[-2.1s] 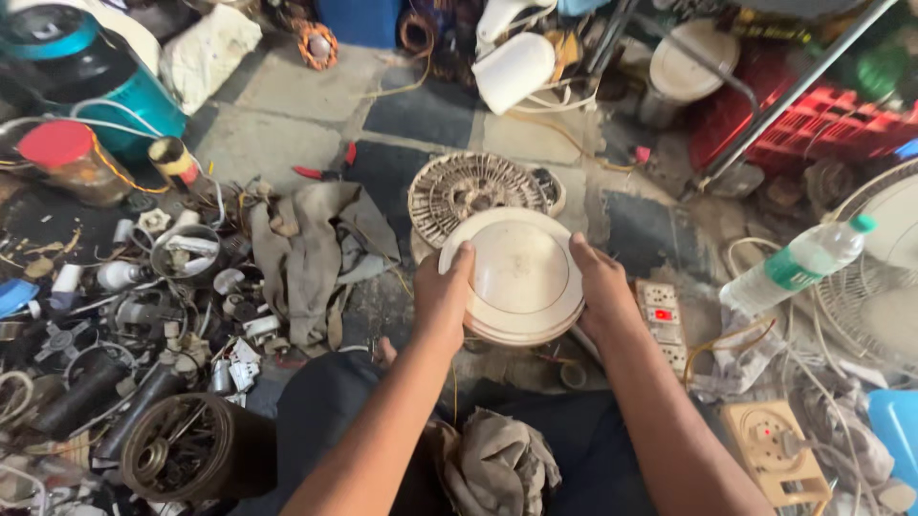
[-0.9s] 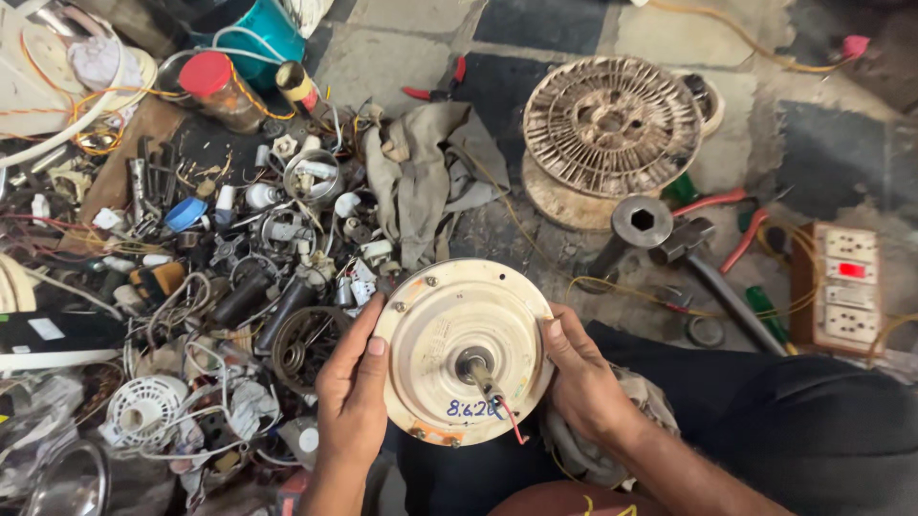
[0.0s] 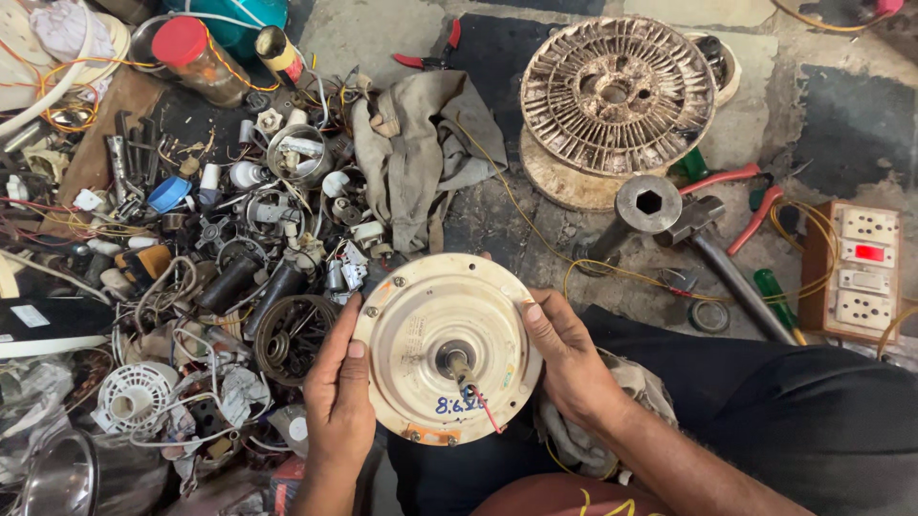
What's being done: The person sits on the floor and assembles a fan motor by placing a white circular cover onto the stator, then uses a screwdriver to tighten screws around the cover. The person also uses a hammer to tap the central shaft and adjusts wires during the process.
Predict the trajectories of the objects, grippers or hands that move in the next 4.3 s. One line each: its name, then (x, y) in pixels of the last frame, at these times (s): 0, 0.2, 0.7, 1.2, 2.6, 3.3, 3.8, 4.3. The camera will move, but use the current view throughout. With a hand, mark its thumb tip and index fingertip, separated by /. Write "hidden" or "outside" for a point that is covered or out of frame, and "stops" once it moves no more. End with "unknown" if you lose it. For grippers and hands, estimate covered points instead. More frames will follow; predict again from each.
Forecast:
white round fan motor: (449, 350) (462, 347) (467, 393) (426, 440) (509, 450) (652, 332) (803, 324) (753, 309)
flanged metal pipe with hex hole: (627, 226) (627, 226) (693, 288) outside outside stops
left hand: (357, 341)/(357, 301) (374, 324)/(386, 308) (379, 379)/(391, 347) (343, 410)/(354, 369) (426, 410)/(433, 374) (613, 266)/(615, 249) (748, 337)/(745, 301) outside
right hand: (534, 307)/(512, 307) (548, 305)/(527, 305) (646, 279)/(662, 265) outside (767, 383)/(786, 350) (753, 412)/(762, 356) (888, 354)/(888, 323) (868, 336)/(874, 321)

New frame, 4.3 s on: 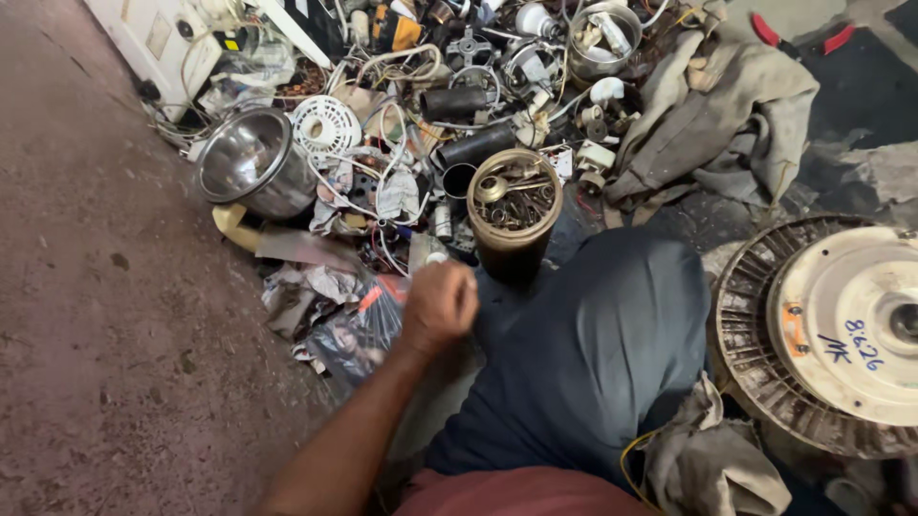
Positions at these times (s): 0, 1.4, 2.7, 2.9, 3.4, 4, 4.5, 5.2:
white round fan motor: (858, 324) (858, 324) (838, 383) (859, 388) (890, 390) (902, 385) (914, 375) outside
left hand: (465, 283)/(463, 278) (492, 296)/(493, 282) (851, 273)/(833, 257) (863, 277)/(853, 266) (893, 275)/(889, 264) (910, 271)/(907, 260) outside/(917, 250) outside
right hand: (889, 472)/(903, 472) outside/(913, 501) outside outside outside outside outside outside

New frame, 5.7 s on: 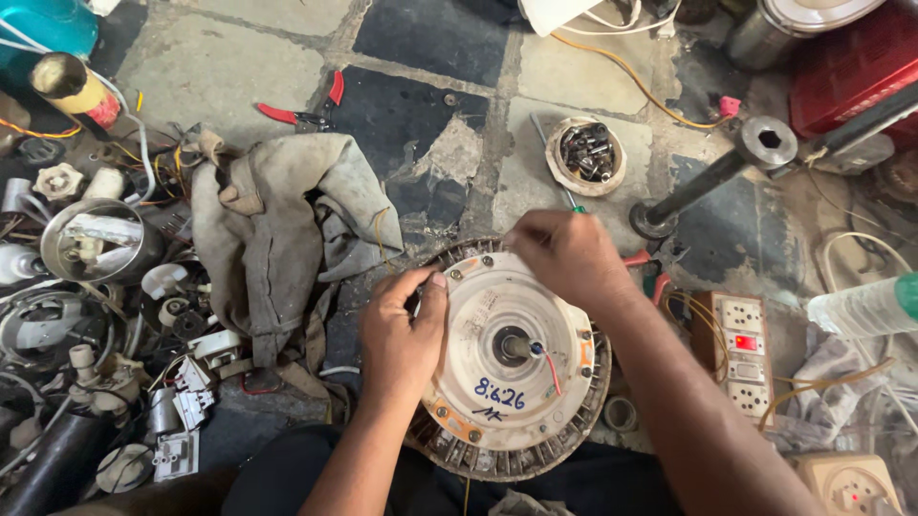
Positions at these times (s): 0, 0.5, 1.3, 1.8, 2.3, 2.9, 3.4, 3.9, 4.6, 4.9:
white round fan motor: (506, 351) (504, 304) (522, 274) (526, 285) (507, 284) (501, 278) (498, 279) (477, 262) (478, 260) (497, 273)
left hand: (438, 281)/(432, 272) (436, 307)/(452, 294) (522, 272)/(506, 236) (536, 261)/(530, 239) (510, 243)/(502, 226) (438, 215)/(425, 211) (432, 214)/(418, 211) (418, 203)/(416, 203) (419, 199)/(417, 203) (429, 215)/(424, 204)
right hand: (515, 235)/(522, 231) (578, 404)/(581, 381) (597, 369)/(608, 366) (575, 360)/(575, 343) (543, 353)/(544, 346) (528, 356)/(539, 350) (519, 348)/(533, 344) (500, 343)/(518, 346) (506, 341)/(518, 338) (518, 346)/(528, 342)

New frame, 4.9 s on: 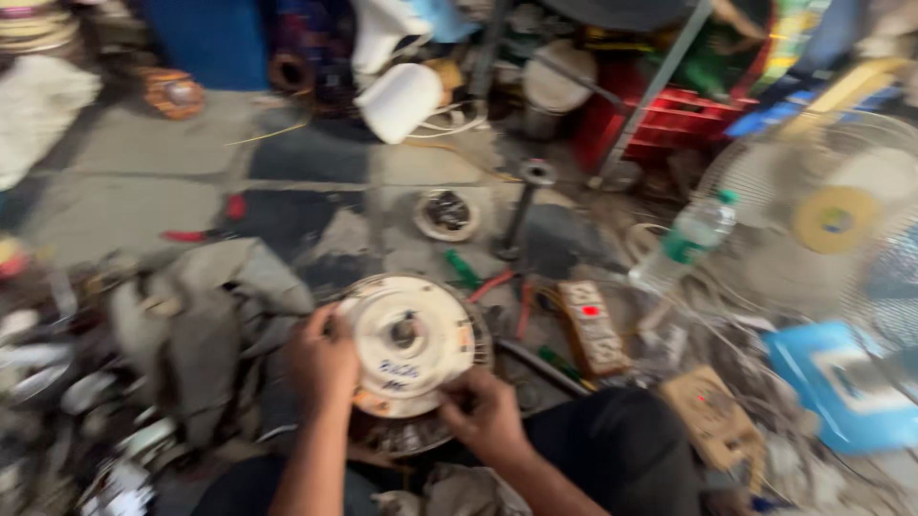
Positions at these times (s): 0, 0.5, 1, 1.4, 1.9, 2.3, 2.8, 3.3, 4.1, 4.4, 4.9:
white round fan motor: (406, 344) (428, 326) (444, 320) stops
small bowl of screws and bolts: (446, 214) (446, 214) (446, 214) (446, 214) (446, 214) (446, 214) (481, 199) (534, 256) (499, 347) (492, 366) (578, 268)
wooden socket board with red light: (592, 327) (592, 327) (592, 327) (592, 327) (592, 327) (592, 327) (592, 327) (592, 327) (592, 327) (589, 328) (635, 393)
small dark washer: (346, 195) (346, 195) (346, 195) (346, 195) (346, 195) (406, 198) (469, 202) (509, 248) (428, 333) (442, 342) hidden
left hand: (339, 313)/(334, 306) (347, 305)/(344, 285) (484, 373)/(491, 338) (475, 370)/(473, 349) (359, 241)/(360, 228) (373, 210)/(379, 196) (451, 196)/(452, 175) (364, 255)/(363, 241) (414, 354)/(396, 341) (426, 348)/(414, 343) (520, 278)/(525, 279)
right hand: (439, 398)/(446, 392) (468, 364)/(479, 367) (502, 364)/(485, 377) (516, 350)/(510, 353) (508, 253)/(507, 245) (505, 257)/(502, 262) (497, 228)/(493, 226) (563, 278)/(553, 276) (587, 327)/(562, 338) (575, 261)/(581, 243) (645, 321)/(643, 320)

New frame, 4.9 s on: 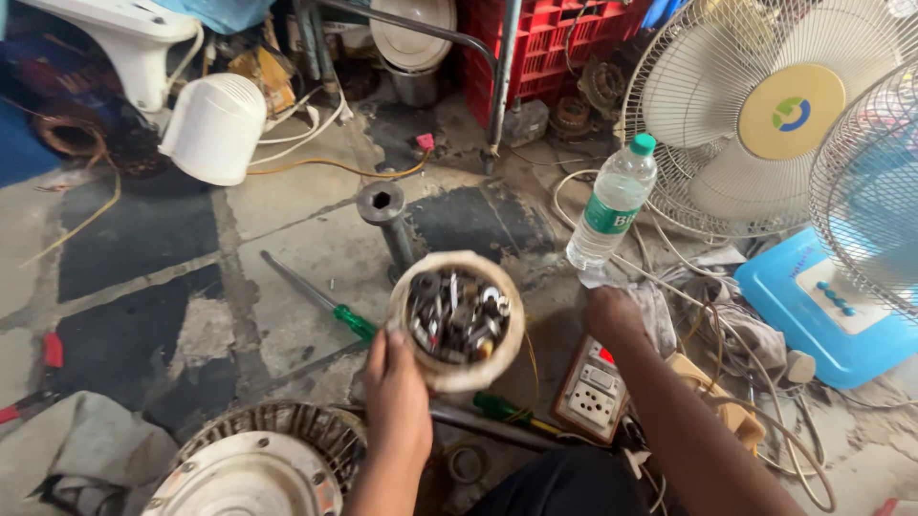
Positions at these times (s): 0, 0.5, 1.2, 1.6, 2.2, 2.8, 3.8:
white round fan motor: (247, 482) (247, 482) (247, 482) (279, 478) (298, 469) (309, 493) (302, 448)
small bowl of screws and bolts: (456, 320) (506, 307) (493, 306) stops
wooden socket board with red light: (595, 387) (603, 413) (605, 370) stops
left hand: (398, 345)/(412, 332) (471, 304)/(474, 297) outside outside/(190, 502) (206, 404)/(205, 403) (251, 421)/(256, 406) (254, 401)/(260, 388)
right hand: (585, 306)/(584, 302) (602, 328)/(608, 312) (500, 379)/(499, 360) (365, 495)/(363, 475) outside/(413, 508) (322, 403)/(322, 387) (326, 383)/(334, 370)

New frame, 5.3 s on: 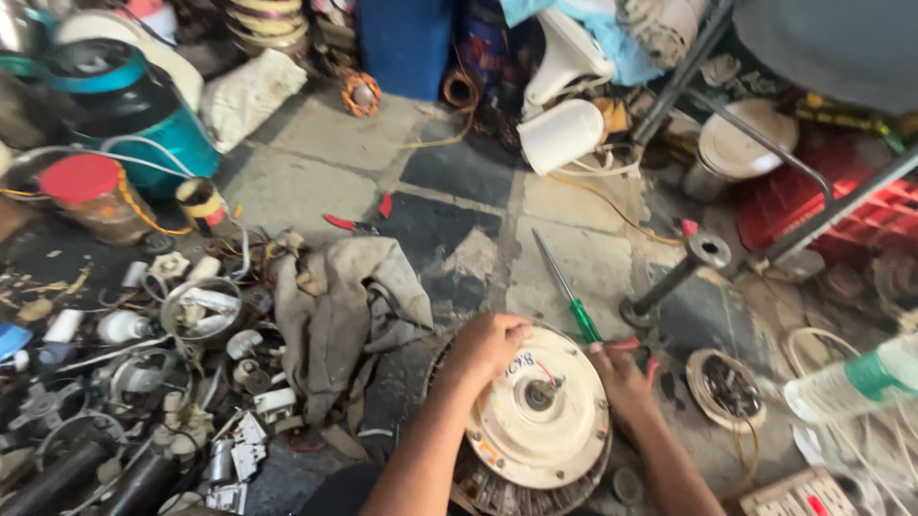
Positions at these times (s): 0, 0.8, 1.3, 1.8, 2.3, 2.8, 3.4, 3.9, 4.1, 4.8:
white round fan motor: (538, 404) (531, 431) (530, 433) (529, 436) (526, 442) (526, 457) (527, 456) (536, 454) (540, 451) (540, 447)
flanged metal pipe with hex hole: (670, 282) (670, 282) (670, 282) (670, 282) (670, 282) (677, 297) (719, 352) stops
long green-handled screwdriver: (568, 291) (568, 291) (568, 291) (568, 291) (568, 291) (568, 291) (568, 291) (568, 291) (565, 306) (618, 394)
left hand: (530, 330)/(528, 322) (533, 352)/(530, 342) (532, 355)/(527, 344) (531, 356)/(527, 346) (530, 360)/(524, 350) (525, 381)/(521, 369) (529, 378)/(526, 368) (542, 390)/(530, 380) (546, 396)/(530, 392) (530, 355)/(519, 345)
right hand: (590, 349)/(591, 351) (592, 395)/(588, 376) (581, 387)/(586, 379) (579, 386)/(581, 375) (571, 386)/(582, 389) (656, 282)/(687, 277) (706, 350)/(728, 352) (563, 326)/(576, 296) (561, 328)/(567, 302) (627, 409)/(630, 395)

